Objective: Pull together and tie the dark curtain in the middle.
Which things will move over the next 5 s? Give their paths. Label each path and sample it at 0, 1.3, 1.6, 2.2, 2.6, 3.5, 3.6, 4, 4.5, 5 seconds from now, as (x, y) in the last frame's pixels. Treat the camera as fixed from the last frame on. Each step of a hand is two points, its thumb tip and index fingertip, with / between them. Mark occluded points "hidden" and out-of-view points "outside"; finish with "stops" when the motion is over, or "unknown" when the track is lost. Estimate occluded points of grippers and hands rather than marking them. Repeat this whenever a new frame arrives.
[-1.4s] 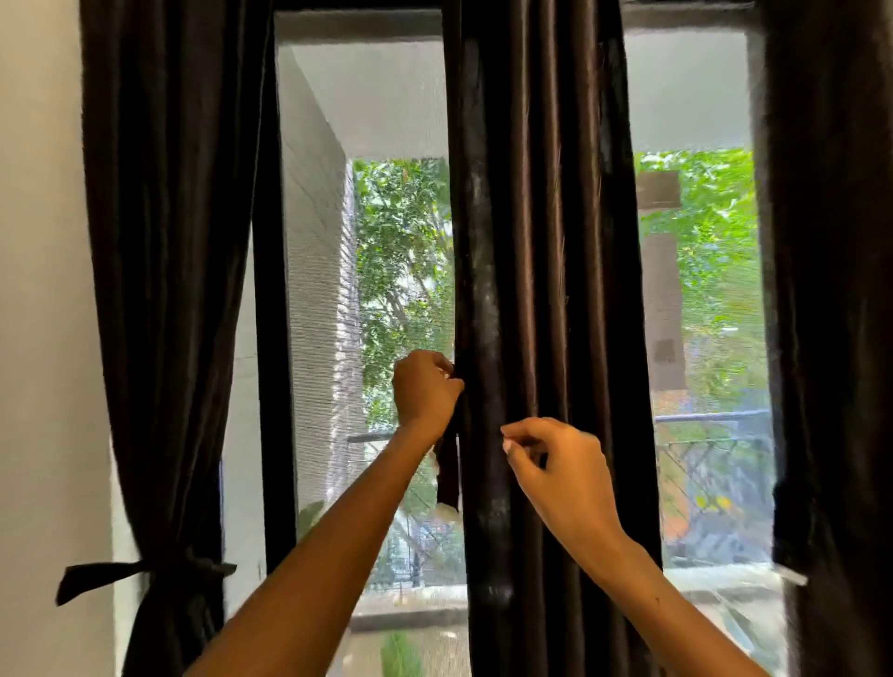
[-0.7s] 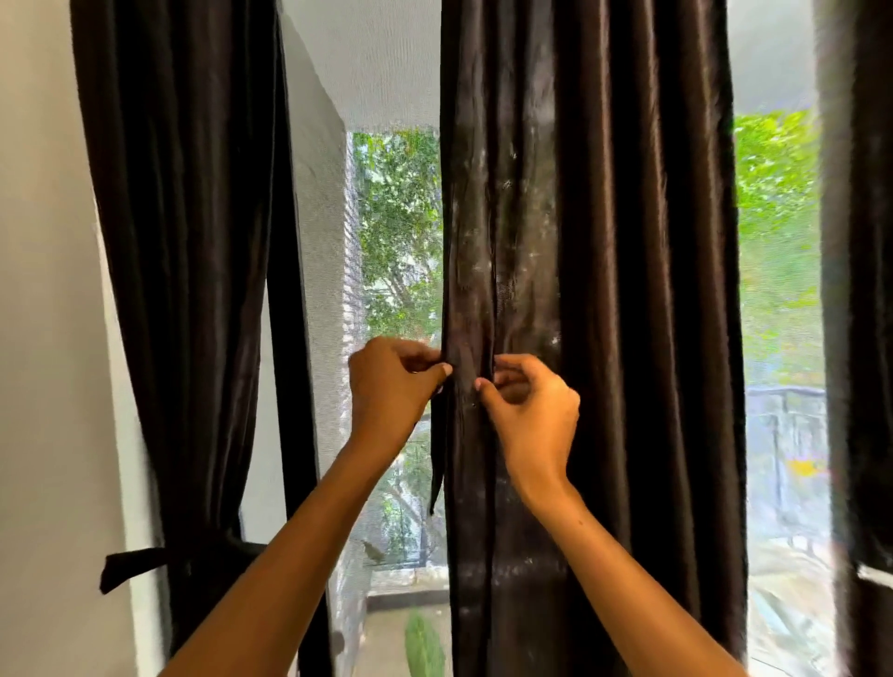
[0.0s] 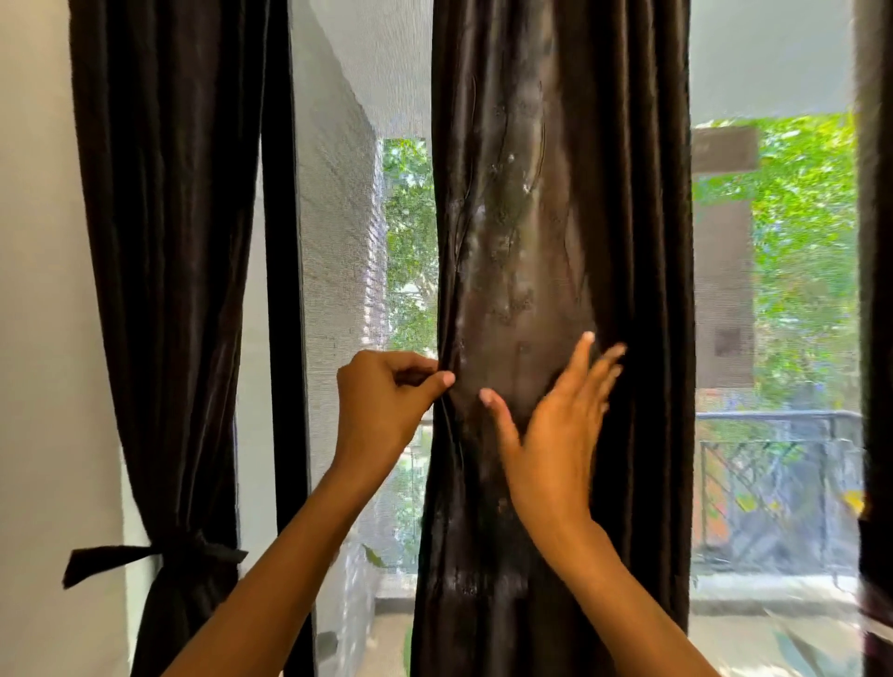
dark brown curtain: (558, 356) (563, 367) (562, 370) (570, 373) (567, 371) (554, 366) (557, 363) (573, 369) (589, 367) (575, 369)
left hand: (453, 372)/(443, 364) (448, 370)/(446, 366) (431, 374)/(427, 369) (462, 372)/(457, 363) (440, 375)/(433, 368) (455, 367)/(448, 369) (452, 367)/(445, 369) (473, 368)/(475, 362) (456, 374)/(450, 373) (474, 370)/(467, 362)
right hand: (484, 387)/(583, 330) (440, 424)/(433, 360) (476, 372)/(520, 345) (447, 429)/(449, 355) (496, 375)/(618, 331) (491, 398)/(484, 347) (522, 382)/(584, 315) (486, 424)/(472, 344) (505, 367)/(553, 333) (504, 425)/(477, 357)

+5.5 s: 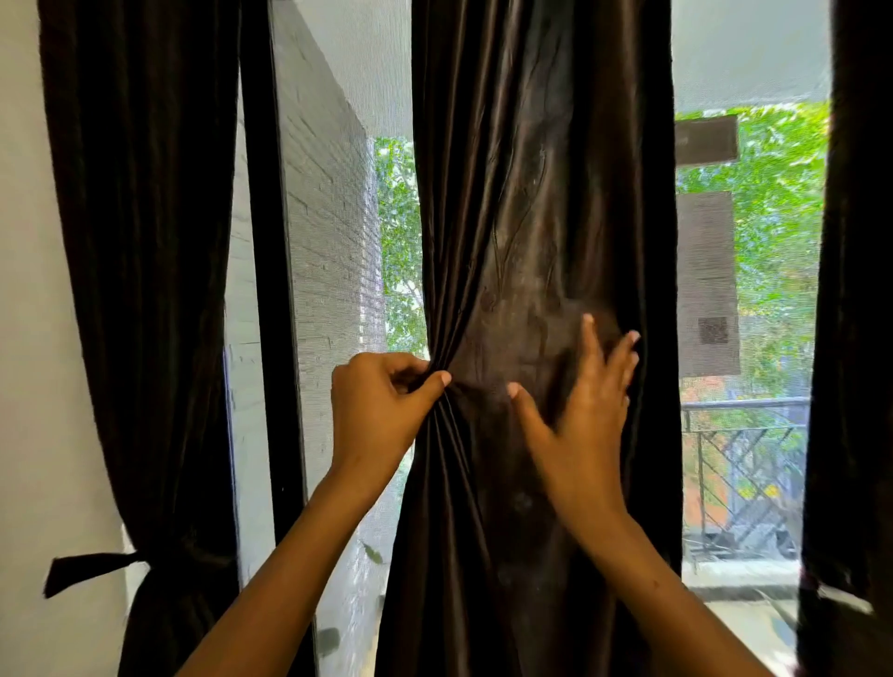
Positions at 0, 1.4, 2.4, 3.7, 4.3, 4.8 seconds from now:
dark brown curtain: (547, 356) (554, 346) (583, 337) (526, 331) (526, 326) (481, 324)
left hand: (447, 369)/(436, 364) (466, 369)/(462, 375) (482, 369)/(480, 366) (480, 363)/(483, 373) (487, 377)/(484, 366) (475, 368)/(475, 360)
right hand: (509, 381)/(577, 315) (537, 403)/(531, 343) (511, 411)/(489, 360) (497, 410)/(474, 352) (547, 367)/(574, 334) (476, 420)/(483, 378)

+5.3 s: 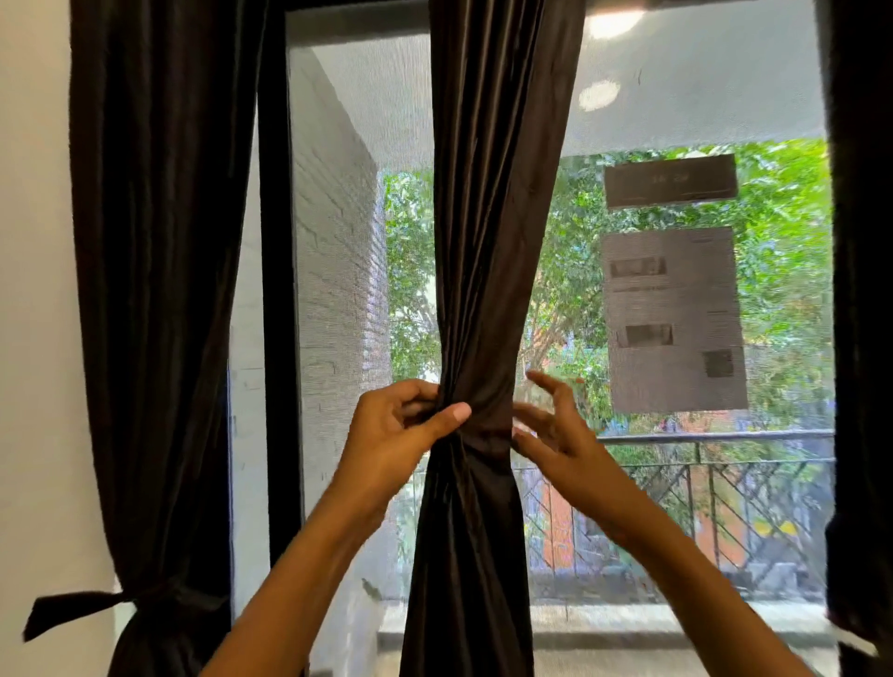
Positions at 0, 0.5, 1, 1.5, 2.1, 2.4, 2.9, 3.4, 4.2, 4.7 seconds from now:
dark brown curtain: (480, 356) (463, 361) (464, 345) (483, 343) (496, 340) (501, 335) (532, 341) (537, 333) (568, 338) (571, 360)
dark tieback strap with white ends: hidden (500, 416) (422, 405) (462, 395) (504, 388) (512, 394) (525, 402) (510, 382) (550, 403) (558, 421)
left hand: (466, 411)/(459, 402) (465, 408)/(421, 374) (441, 367)/(431, 397) (456, 383)/(452, 397) (511, 400)/(484, 397) (510, 400)/(496, 396) (514, 385)/(511, 359) (488, 351)/(488, 353) (503, 394)/(505, 389) (489, 414)/(489, 414)
right hand: (502, 433)/(508, 384) (477, 384)/(469, 392) (459, 426)/(455, 375) (487, 404)/(479, 397) (521, 409)/(513, 363) (526, 417)/(509, 381) (533, 445)/(531, 388) (542, 383)/(541, 389) (608, 407)/(592, 412) (629, 430)/(617, 427)

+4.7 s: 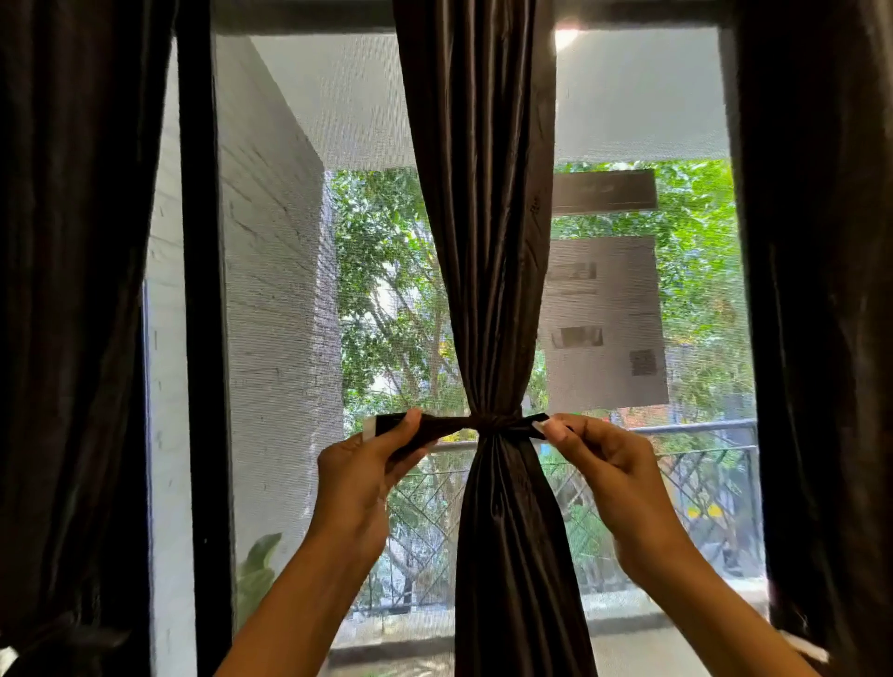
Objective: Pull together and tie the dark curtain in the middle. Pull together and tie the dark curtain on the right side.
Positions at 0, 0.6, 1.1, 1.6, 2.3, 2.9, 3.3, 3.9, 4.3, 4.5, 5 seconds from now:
dark brown curtain: (497, 363) (494, 349) (454, 345) stops
dark tieback strap with white ends: (481, 423) (477, 414) (463, 408) stops
dark brown curtain: (823, 349) (823, 349) (823, 349) (823, 349) (748, 166) (747, 139) (744, 121) (764, 124) (732, 130) (723, 135) (677, 137)
left hand: (419, 418)/(419, 418) (422, 399)/(417, 385) (675, 255)/(673, 236) outside outside outside outside outside (854, 8)/outside (852, 9)/outside outside
right hand: (551, 429)/(541, 427) (533, 413)/(536, 416) (832, 244)/(824, 263) outside (885, 8)/outside outside outside outside outside outside outside

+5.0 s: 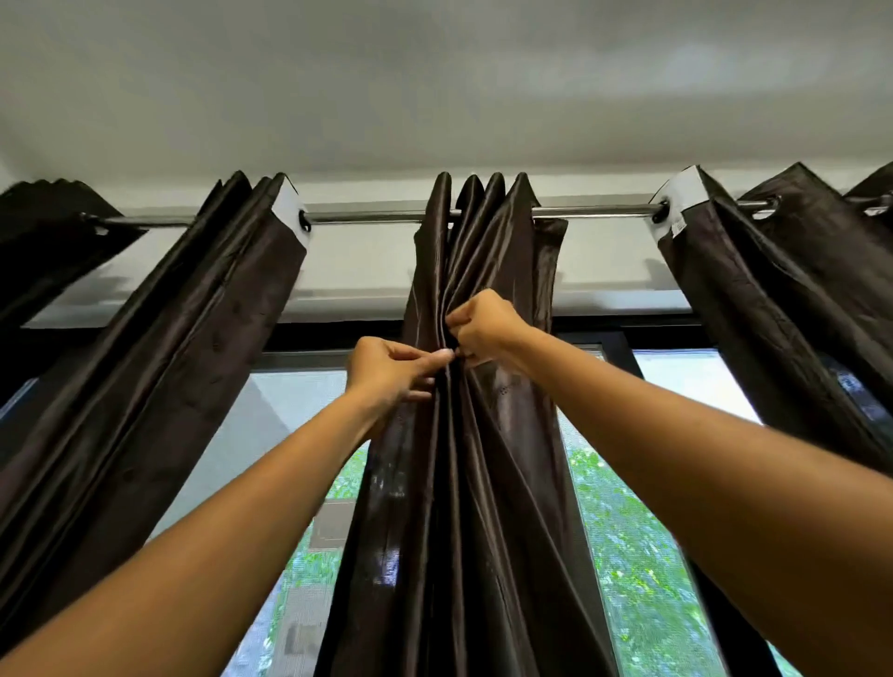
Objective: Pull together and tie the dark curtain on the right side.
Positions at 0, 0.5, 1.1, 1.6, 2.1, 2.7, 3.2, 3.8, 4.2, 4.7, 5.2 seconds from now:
dark brown curtain: (474, 461) (534, 453) (445, 462) (487, 441) outside outside outside outside outside outside outside
left hand: (451, 358)/(437, 365) (483, 397)/(473, 373) (426, 395)/(421, 374) (485, 381)/(475, 366) outside unknown
right hand: (464, 340)/(443, 329) (534, 352)/(577, 340) (483, 343)/(466, 334) (514, 388)/(497, 392) (538, 652)/(545, 666) unknown

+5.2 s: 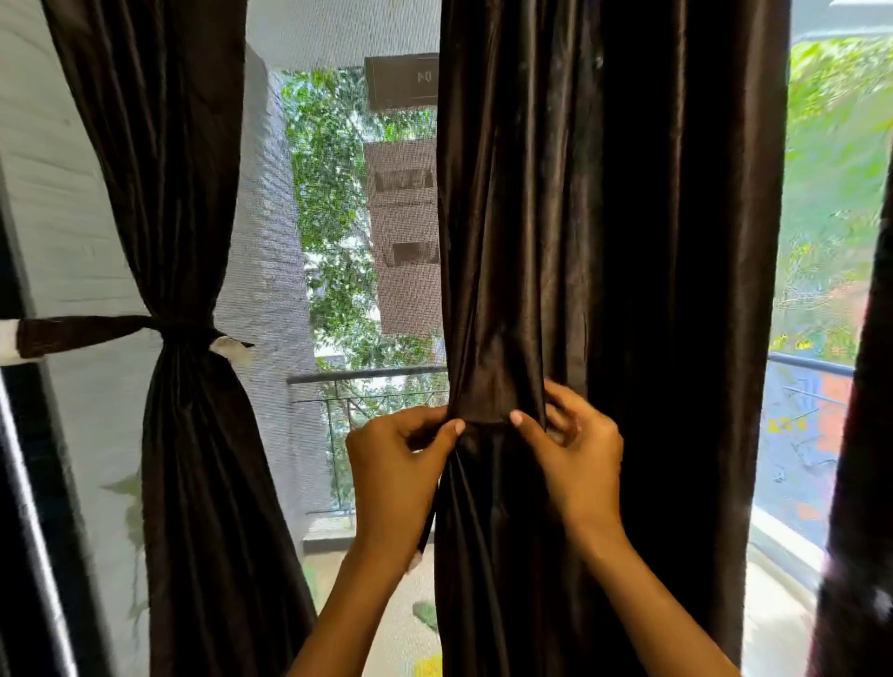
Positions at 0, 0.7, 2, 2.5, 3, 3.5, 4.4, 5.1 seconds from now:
dark brown curtain: (597, 363) (581, 372) (591, 364) (584, 364) (583, 353) (584, 367) (640, 361) (549, 356)
left hand: (461, 420)/(457, 403) (459, 427)/(456, 414) (463, 424)/(465, 417) (473, 423)/(469, 418) (479, 428)/(482, 421) (508, 446)/(504, 435) (518, 444)/(523, 440) (507, 437)/(504, 426)
right hand: (508, 417)/(535, 367) (527, 423)/(610, 370) (523, 464)/(501, 387) (526, 424)/(556, 368) (523, 421)/(517, 378) (500, 521)/(482, 471) (543, 521)/(514, 451) (569, 453)/(547, 386)

